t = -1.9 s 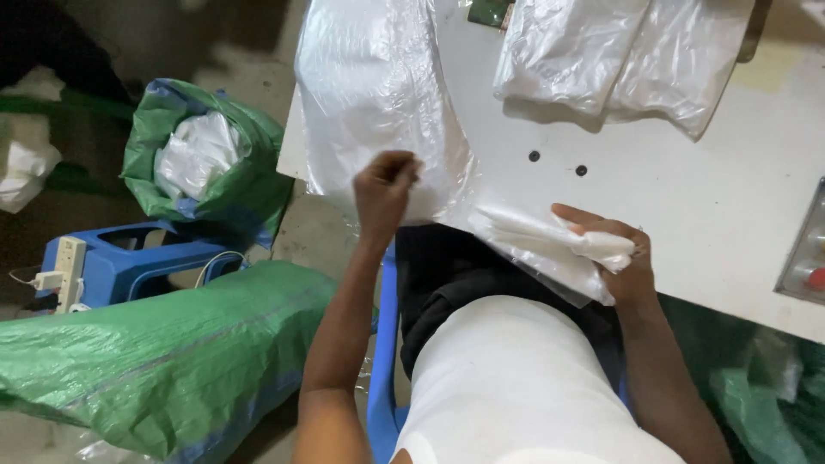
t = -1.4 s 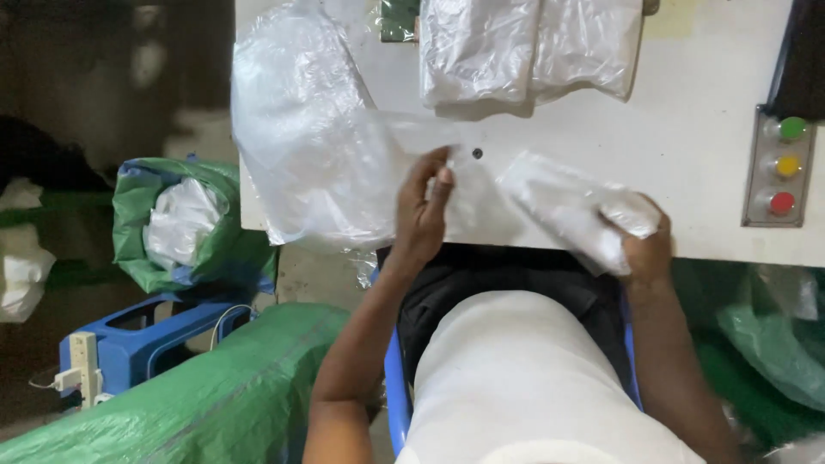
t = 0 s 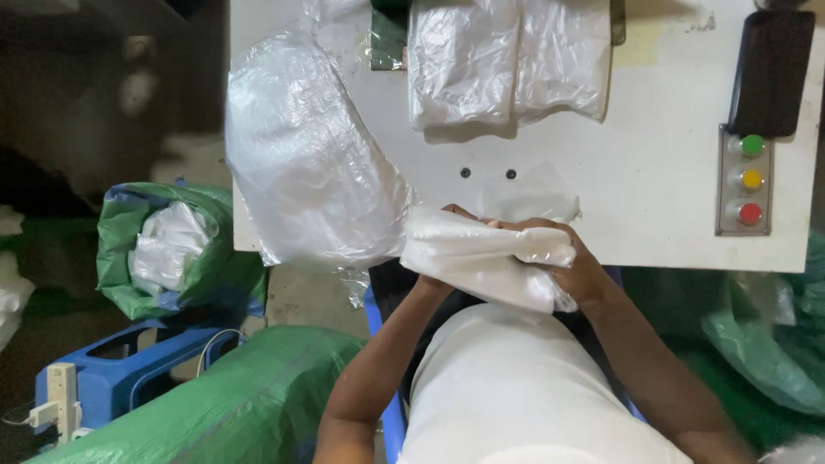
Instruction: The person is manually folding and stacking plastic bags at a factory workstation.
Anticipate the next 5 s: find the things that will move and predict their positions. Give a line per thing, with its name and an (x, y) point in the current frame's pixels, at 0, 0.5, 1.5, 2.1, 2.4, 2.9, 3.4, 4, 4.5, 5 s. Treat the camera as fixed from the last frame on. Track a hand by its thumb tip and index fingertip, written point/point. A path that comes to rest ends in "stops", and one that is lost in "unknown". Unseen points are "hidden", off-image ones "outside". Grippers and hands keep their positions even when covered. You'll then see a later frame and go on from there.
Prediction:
bundle of white plastic bags: (487, 255) (537, 230) (498, 206) (478, 208) (503, 199) (510, 199) (517, 245) (520, 255) (495, 221) (442, 185)
clear plastic wrapper bag: (526, 200) (483, 259) (458, 186) (510, 212) (529, 196) (513, 196) (518, 232) (519, 256) (493, 222) (440, 186)
left hand: (472, 204)/(461, 206) (469, 211)/(471, 196) (544, 234)/(547, 230) (566, 263)/(561, 226) (514, 223)/(512, 187) (498, 215)/(486, 175) (522, 202)/(516, 180) (520, 211)/(497, 213) (485, 210)/(471, 211) (438, 203)/(427, 195)
right hand: (509, 258)/(503, 231) (593, 237)/(568, 213) (548, 232)/(539, 209) (589, 177)/(593, 162) (491, 183)/(495, 143) (520, 184)/(548, 143) (529, 195)/(531, 186) (530, 208)/(546, 212) outside outside

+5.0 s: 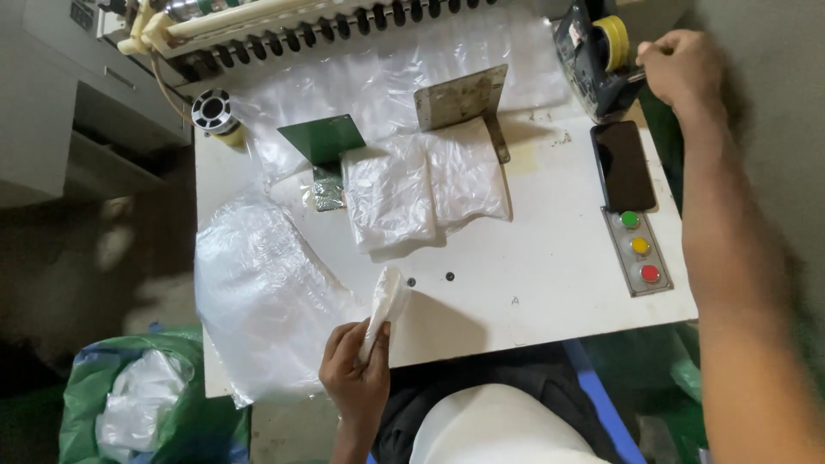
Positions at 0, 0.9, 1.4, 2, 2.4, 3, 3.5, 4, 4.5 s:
bundle of white plastic bags: (385, 309) (490, 291) (459, 165) (455, 171) stops
clear plastic wrapper bag: (385, 309) (491, 291) (459, 165) (456, 171) hidden hidden hidden hidden hidden
bundle of white plastic bags: hidden hidden (308, 105) (308, 105) (308, 105) (307, 102) (239, 155) (432, 243) (442, 308)
bundle of white plastic bags: hidden hidden (479, 53) (479, 53) (479, 53) (471, 53) (553, 167) (514, 216) (514, 216)
left hand: (385, 326)/(375, 321) (495, 338)/(500, 319) (408, 206)/(388, 178) (401, 186)/(372, 161) (224, 159)/(264, 190) (304, 133)/(287, 139) (267, 214)/(254, 214) (412, 273)/(403, 252) (420, 330)/(416, 339)
right hand: (639, 53)/(642, 66) (501, 267)/(496, 281) (456, 188)/(484, 135) (428, 166)/(430, 145) (538, 96)/(564, 106) (510, 74)/(530, 77) (533, 263)/(524, 204) (473, 253)/(474, 221) (491, 342)/(510, 281)

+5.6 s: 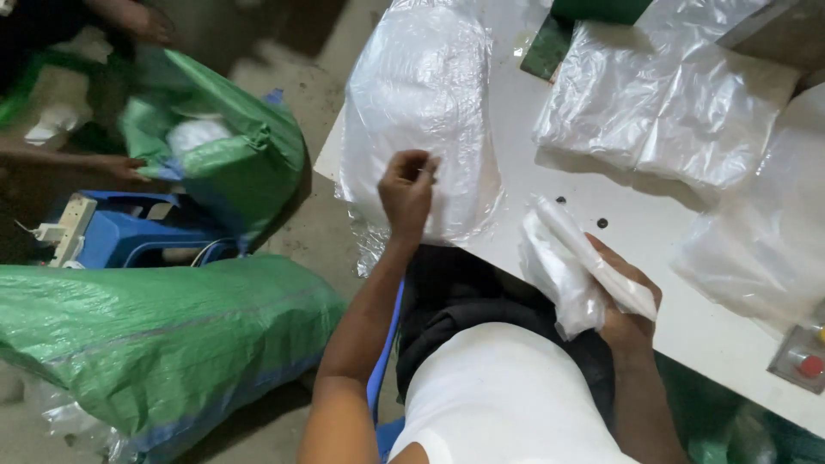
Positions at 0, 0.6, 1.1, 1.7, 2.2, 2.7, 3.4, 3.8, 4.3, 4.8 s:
bundle of white plastic bags: (577, 268) (715, 276) (628, 288) (695, 298) (610, 274) (646, 286) (619, 223) (565, 253) (580, 235) (580, 235)
clear plastic wrapper bag: (425, 142) (593, 237) (601, 249) (579, 250) (557, 301) (643, 222) (633, 246) (569, 253) (598, 243) (598, 243)
bundle of white plastic bags: (767, 226) (767, 226) (767, 226) (767, 226) (767, 226) (767, 226) (767, 226) (767, 226) (812, 216) outside
left hand: (445, 166)/(434, 157) (570, 195)/(578, 207) (577, 240)/(564, 222) (544, 216)/(543, 204) (584, 240)/(577, 232) (582, 252)/(628, 245) (673, 371)/(682, 374) (598, 246)/(600, 200) (599, 229)/(611, 200) (654, 255)/(637, 188)
right hand: (584, 270)/(587, 247) (721, 297)/(756, 294) (619, 328)/(628, 290) (690, 304)/(712, 286) (605, 264)/(608, 237) (639, 286)/(654, 264) (616, 211)/(614, 211) (585, 237)/(576, 219) (799, 170)/outside outside

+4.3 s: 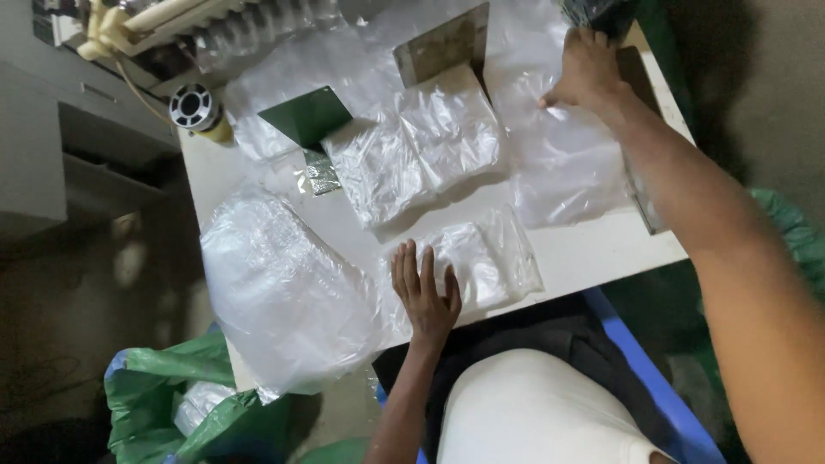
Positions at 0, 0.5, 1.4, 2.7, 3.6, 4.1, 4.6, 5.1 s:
bundle of white plastic bags: (561, 135) (561, 108) (550, 381) hidden (463, 258) (507, 268) (616, 190) (520, 275)
clear plastic wrapper bag: hidden hidden hidden hidden hidden (284, 307) (457, 263) (470, 266)
left hand: (447, 267)/(428, 250) (474, 271)/(411, 252) (471, 359)/(469, 325) (415, 297)/(397, 264) (436, 294)/(377, 276) (281, 333)/(271, 342) (424, 257)/(439, 242) (426, 281)/(409, 273)
right hand: (537, 106)/(571, 37) (558, 111)/(578, 77) (528, 386)/(495, 371) (398, 285)/(397, 254) (483, 286)/(477, 251) (517, 266)/(497, 260) (619, 220)/(638, 191) (534, 308)/(511, 287)

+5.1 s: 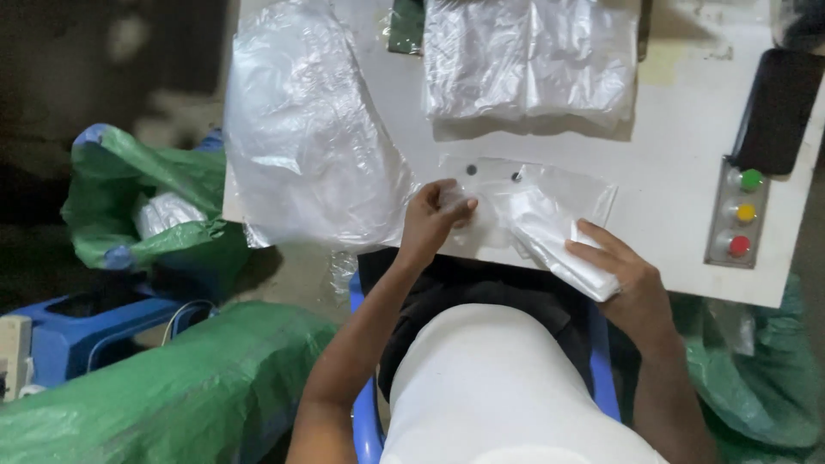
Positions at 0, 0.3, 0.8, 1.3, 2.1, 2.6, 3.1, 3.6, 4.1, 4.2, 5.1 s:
bundle of white plastic bags: (561, 238) (602, 231) (528, 240) (549, 220) (565, 197) (529, 211) (553, 210) (539, 217) (526, 256) (528, 256) (488, 184)
clear plastic wrapper bag: (522, 206) (493, 209) (469, 190) (495, 176) (560, 168) (553, 221) (578, 213) (553, 208) (528, 250) (528, 256) (488, 184)
left hand: (474, 199)/(452, 184) (442, 183)/(443, 183) (466, 199)/(468, 169) (495, 222)/(484, 193) (557, 230)/(555, 230) (631, 329)/(633, 326) (464, 214)/(469, 177) (513, 242)/(508, 211) (538, 210)/(531, 192) (537, 213)/(527, 182) (484, 214)/(486, 201)
right hand: (571, 274)/(562, 245) (611, 245)/(619, 216) (584, 234)/(561, 214) (571, 241)/(565, 220) (560, 238)/(567, 219) (572, 183)/(570, 221) (484, 207)/(501, 164) (545, 219)/(565, 189) (560, 201)/(562, 196) (563, 203)/(565, 192) outside

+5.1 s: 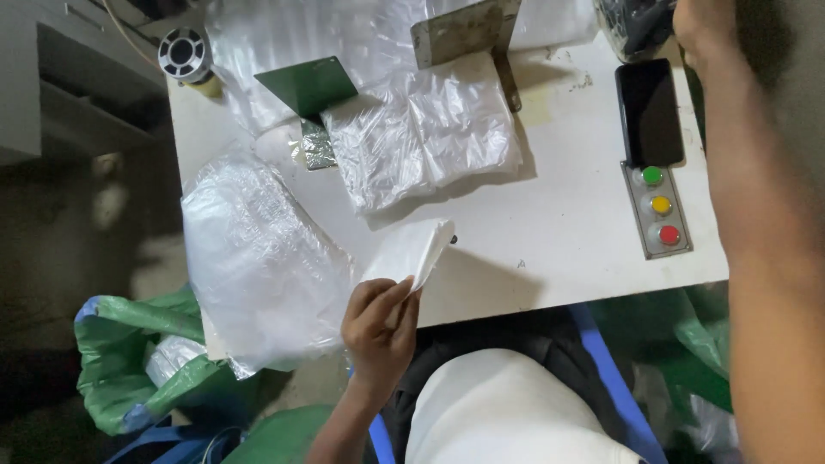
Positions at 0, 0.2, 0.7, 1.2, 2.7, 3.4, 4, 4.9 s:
bundle of white plastic bags: (410, 262) (417, 258) (430, 246) (491, 206) (460, 119) stops
clear plastic wrapper bag: (410, 262) (417, 258) (430, 246) (491, 206) (460, 119) stops
bundle of white plastic bags: (284, 45) (284, 45) (284, 45) (284, 45) (284, 45) (284, 45) (206, 25) (460, 166)
bundle of white plastic bags: hidden hidden hidden hidden outside outside outside (540, 214)
left hand: (413, 291)/(409, 280) (429, 282)/(426, 274) (471, 258)/(474, 259) (489, 298)/(488, 285) (440, 273)/(436, 276) (184, 104)/(242, 138) (246, 67)/(247, 68) (421, 260)/(406, 222)
right hand: outside/(696, 7) (691, 2)/(684, 16) (482, 228)/(492, 247) (504, 211)/(504, 201) (545, 142)/(541, 147) outside/(595, 24) outside (485, 216)/(494, 178)

